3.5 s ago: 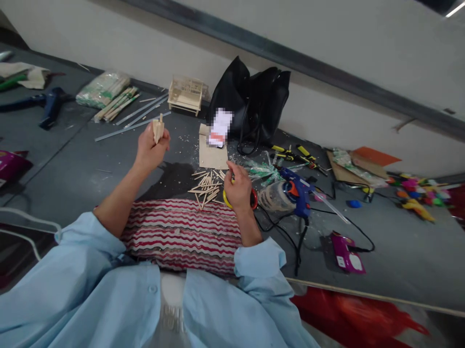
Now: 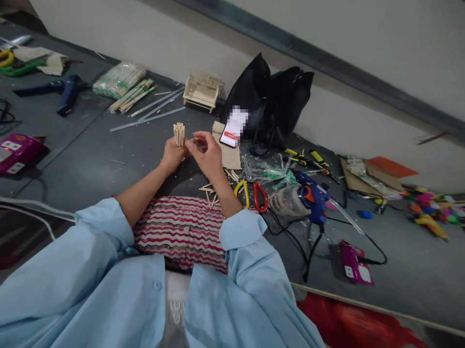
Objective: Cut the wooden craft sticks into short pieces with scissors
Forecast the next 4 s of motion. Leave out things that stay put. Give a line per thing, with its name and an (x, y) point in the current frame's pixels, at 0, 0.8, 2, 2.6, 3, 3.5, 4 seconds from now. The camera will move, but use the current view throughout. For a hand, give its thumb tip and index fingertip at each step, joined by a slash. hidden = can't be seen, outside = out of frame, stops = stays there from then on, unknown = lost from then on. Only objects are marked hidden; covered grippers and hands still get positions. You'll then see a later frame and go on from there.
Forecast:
bundle of wooden craft sticks: (179, 134) hidden hidden (204, 157) (203, 159) (202, 159) (204, 165)
left hand: (198, 138)/(185, 148) (191, 152)/(186, 157) (192, 162)/(194, 159) (219, 166)/(214, 172) (211, 158)/(206, 165) (201, 159)/(206, 157) (205, 163)/(212, 162)
right hand: (186, 141)/(193, 136) (195, 152)/(190, 153) unknown

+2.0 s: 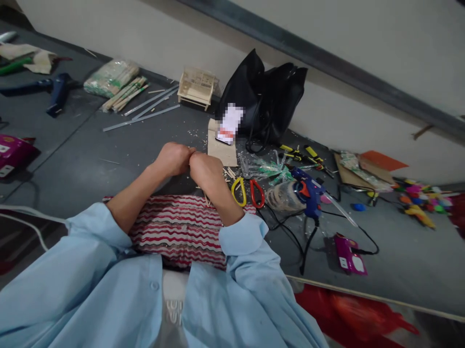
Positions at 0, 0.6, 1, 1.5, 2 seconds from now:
left hand: (188, 160)/(191, 157) (215, 163)/(210, 170) (207, 156)/(203, 163) (197, 157)/(202, 155) (201, 161)/(208, 160)

